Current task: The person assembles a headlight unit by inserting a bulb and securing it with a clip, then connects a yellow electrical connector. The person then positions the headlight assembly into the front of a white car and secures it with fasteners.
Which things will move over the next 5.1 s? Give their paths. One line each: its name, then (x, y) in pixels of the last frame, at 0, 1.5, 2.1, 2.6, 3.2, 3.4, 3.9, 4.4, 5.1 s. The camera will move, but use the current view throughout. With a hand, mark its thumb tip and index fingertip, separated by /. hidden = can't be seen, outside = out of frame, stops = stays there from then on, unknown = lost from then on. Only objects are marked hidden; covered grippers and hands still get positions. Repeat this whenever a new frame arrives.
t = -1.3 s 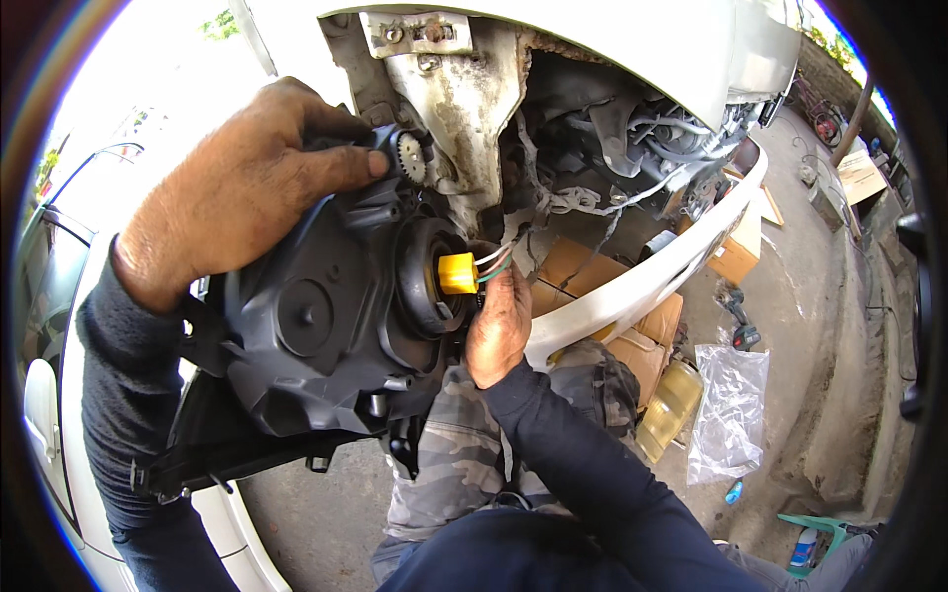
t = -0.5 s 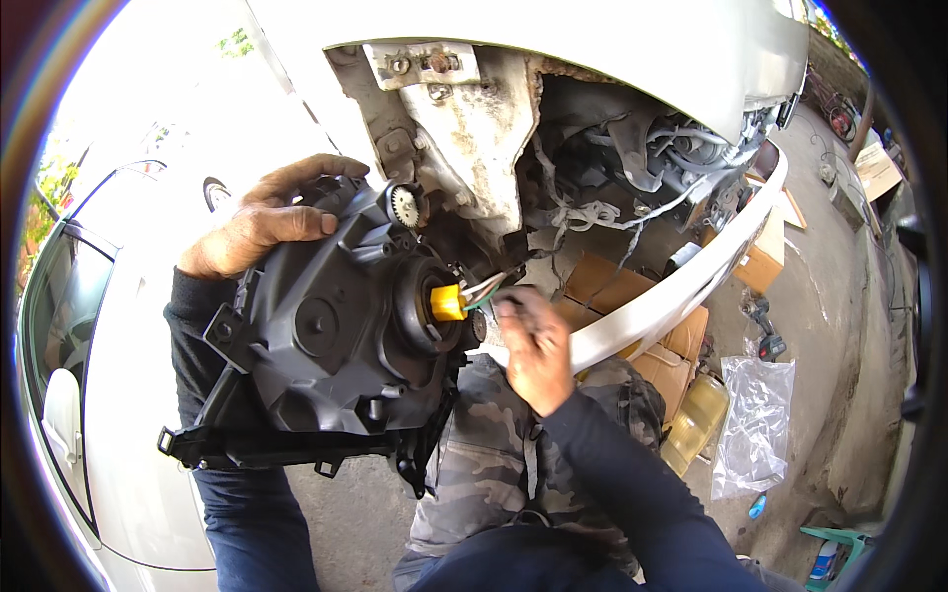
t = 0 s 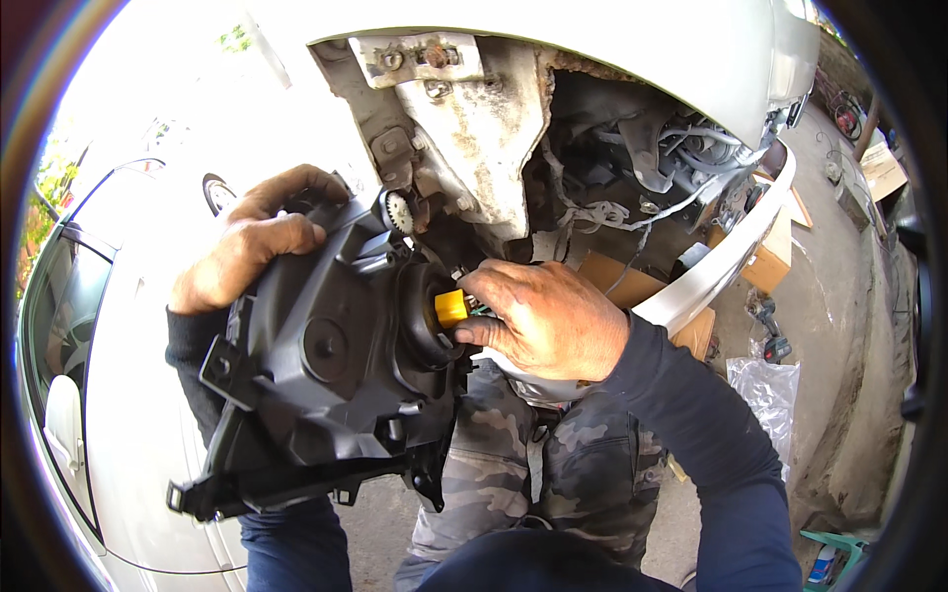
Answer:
black headlight assembly: (335, 352) (348, 365) (355, 364) (351, 365) (344, 388) (345, 391) (345, 368) (345, 352) (348, 354)
yellow electrical connector: (452, 308) (450, 313) (456, 313) (448, 315) (445, 328) (453, 326) (456, 304) (458, 306) (450, 304)
left hand: (309, 239)/(344, 204) (317, 250)/(343, 207) (327, 246)/(352, 201) (328, 244)/(350, 201) (287, 271)/(324, 214) (277, 256)/(320, 209) (304, 240)/(340, 209) (317, 231)/(355, 198) (316, 232)/(354, 200)
right hand: (461, 340)/(474, 295) (465, 339)/(488, 307) (469, 338)/(492, 309) (466, 339)/(486, 309) (463, 351)/(483, 321) (472, 354)/(489, 323) (483, 330)/(501, 297) (481, 327)/(498, 301) (473, 332)/(488, 304)

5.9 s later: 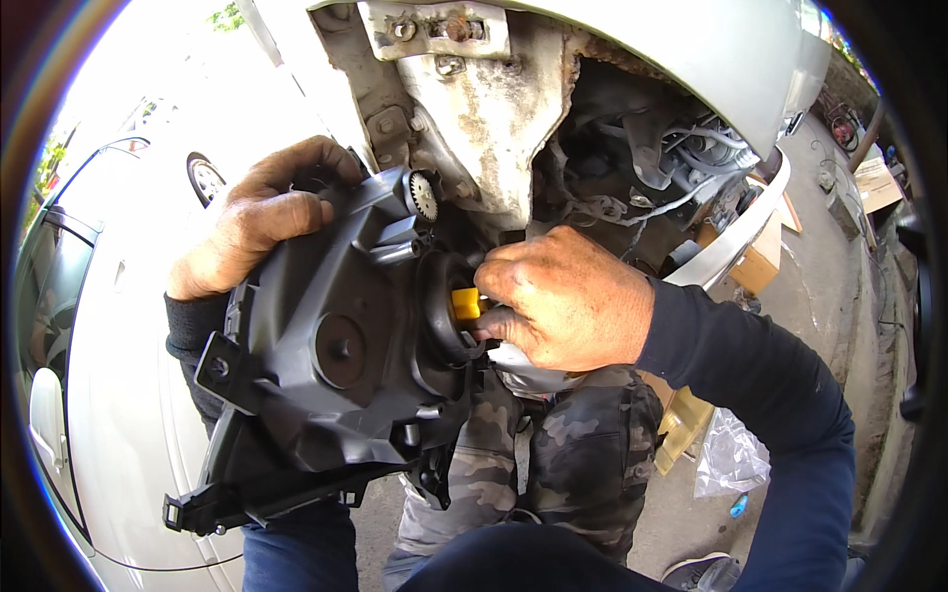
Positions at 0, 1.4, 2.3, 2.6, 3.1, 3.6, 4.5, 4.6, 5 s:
black headlight assembly: (341, 352) (335, 356) (345, 360) (354, 353) (350, 359) (353, 365) (358, 377) (361, 373) (363, 364)
yellow electrical connector: (465, 303) (444, 305) (470, 312) (473, 312) (380, 273) (399, 283) (439, 304) (435, 302) (424, 298)
white zip tie: hidden hidden (665, 363) (665, 363) (665, 363) (639, 352) (540, 391) (552, 382) (715, 379)
left hand: (318, 216)/(362, 186) (300, 234)/(348, 191) (299, 206)/(341, 195) (302, 201)/(335, 194) (297, 188)/(324, 180) unknown
right hand: (490, 328)/(508, 303) (461, 333)/(478, 293) (442, 398)/(450, 379) (445, 387)/(448, 369) (653, 418)/(653, 406) (656, 366)/(655, 360) (501, 460)/(519, 406) (517, 446)/(529, 398) (729, 385)/(738, 329)

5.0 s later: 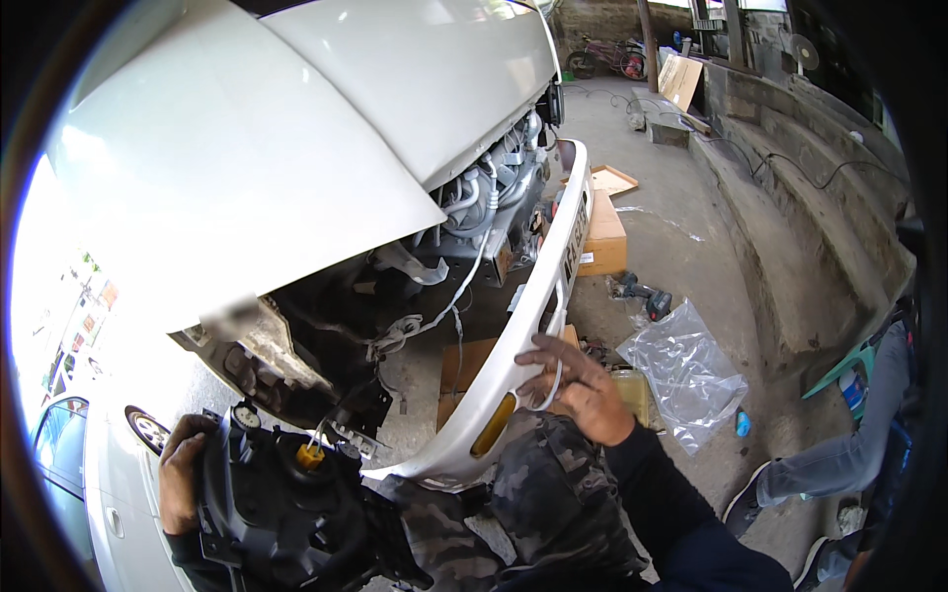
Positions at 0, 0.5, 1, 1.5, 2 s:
yellow electrical connector: (310, 456) (300, 458) (291, 467) stops
white zip tie: (555, 383) (485, 279) (439, 257) (418, 249) (419, 249)
right hand: (551, 383)/(532, 340) (474, 264)/(463, 273) (436, 228)/(434, 231) (423, 223)/(428, 230) (422, 227)/(427, 226)

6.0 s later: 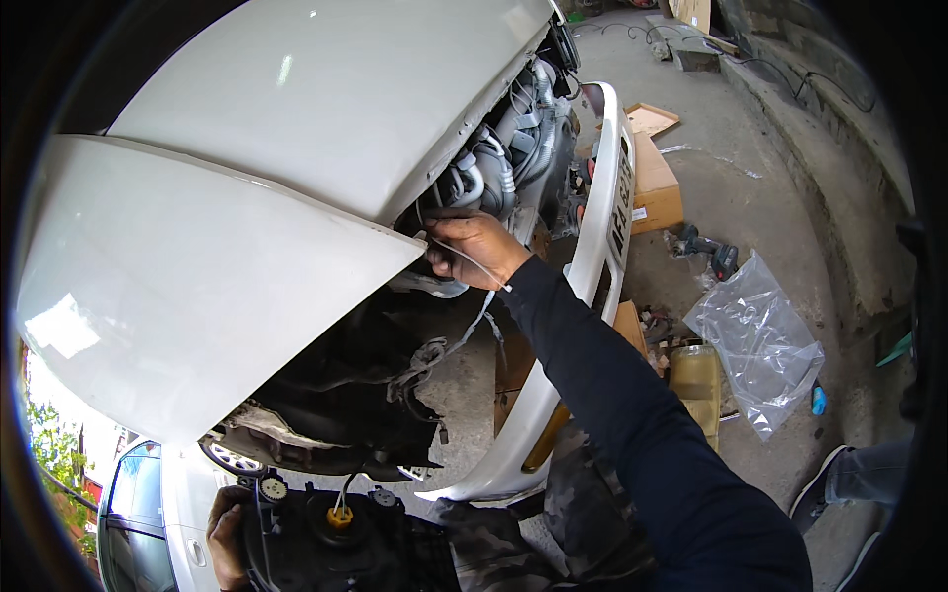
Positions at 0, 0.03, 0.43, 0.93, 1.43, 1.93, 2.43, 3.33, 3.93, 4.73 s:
black headlight assembly: (341, 545) (341, 545) (341, 542) (340, 547) (336, 566) (340, 554) (379, 530) (471, 371) (493, 352) (491, 363)
white zip tie: (438, 241) (436, 238) (427, 231) (507, 194) hidden hidden hidden hidden hidden hidden
left hand: (235, 509)/(251, 495) (235, 508)/(251, 495) (237, 507)/(252, 492) (239, 511)/(251, 496) (240, 517)/(253, 501) (246, 511)/(252, 492) (239, 473)/(255, 448) (433, 462)/(448, 441) (461, 430)/(476, 416) (468, 459)/(476, 426)
right hand: (428, 222)/(415, 217) (426, 223)/(413, 218) (429, 210)/(410, 195) (482, 222)/(476, 204) (496, 533)/(491, 520) outside/(459, 549) (535, 579)/(531, 543) (525, 188)/(533, 182) (541, 174)/(530, 179) (532, 181)/(529, 168)

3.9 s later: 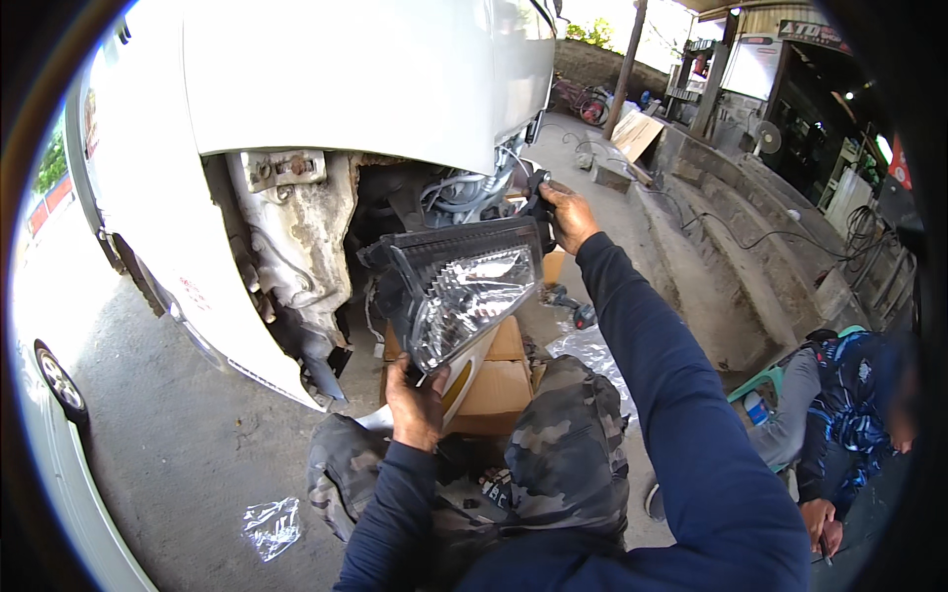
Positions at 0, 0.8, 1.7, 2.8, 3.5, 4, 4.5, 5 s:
black headlight assembly: (456, 287) (450, 297) (433, 278) (478, 259) (473, 264) (467, 274) (453, 274) (447, 276)
white zip tie: hidden hidden hidden (494, 154) (494, 154) (494, 154) (489, 162) (468, 152)
left hand: (398, 356)/(412, 348) (407, 381)/(407, 359) (406, 374)/(359, 372) (475, 255)/(422, 223) (461, 265)/(399, 230) (458, 286)/(399, 244) (444, 290)/(379, 244) (438, 281)/(376, 246)
right hand: (540, 184)/(528, 185) (525, 188)/(517, 183) (514, 168)/(498, 173) (497, 169)/(485, 180) (499, 186)/(484, 188) (474, 195)/(462, 190) (451, 171)/(454, 149) (436, 173)/(439, 162)

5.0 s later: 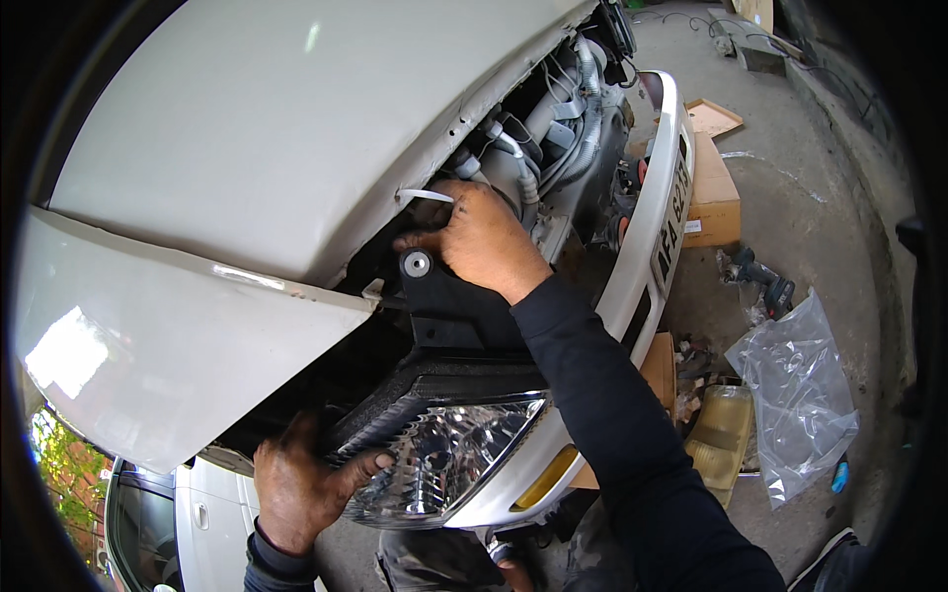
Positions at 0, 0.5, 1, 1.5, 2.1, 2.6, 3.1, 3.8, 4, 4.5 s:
black headlight assembly: (440, 419) (437, 422) (436, 429) (441, 436) (446, 451) (450, 457) (445, 462) (438, 471) stops
white zip tie: (425, 194) (421, 188) (417, 181) (401, 214) (400, 217) (404, 205) (430, 183) (427, 173) hidden hidden
left hand: (391, 460)/(322, 426) (395, 462)/(327, 419) (394, 469)/(321, 432) (390, 479)/(319, 429) (397, 493)/(322, 439) (403, 492)/(330, 448) (405, 501)/(331, 458) (401, 504)/(334, 467) stops
right hand: (404, 247)/(417, 213) (397, 242)/(402, 221) (405, 211)/(393, 196) (436, 238)/(402, 204) (425, 240)/(412, 212) (416, 246)/(414, 228) (410, 232)/(414, 229) (389, 236)/(389, 222) (392, 239)/(385, 231) (403, 216)/(396, 213)

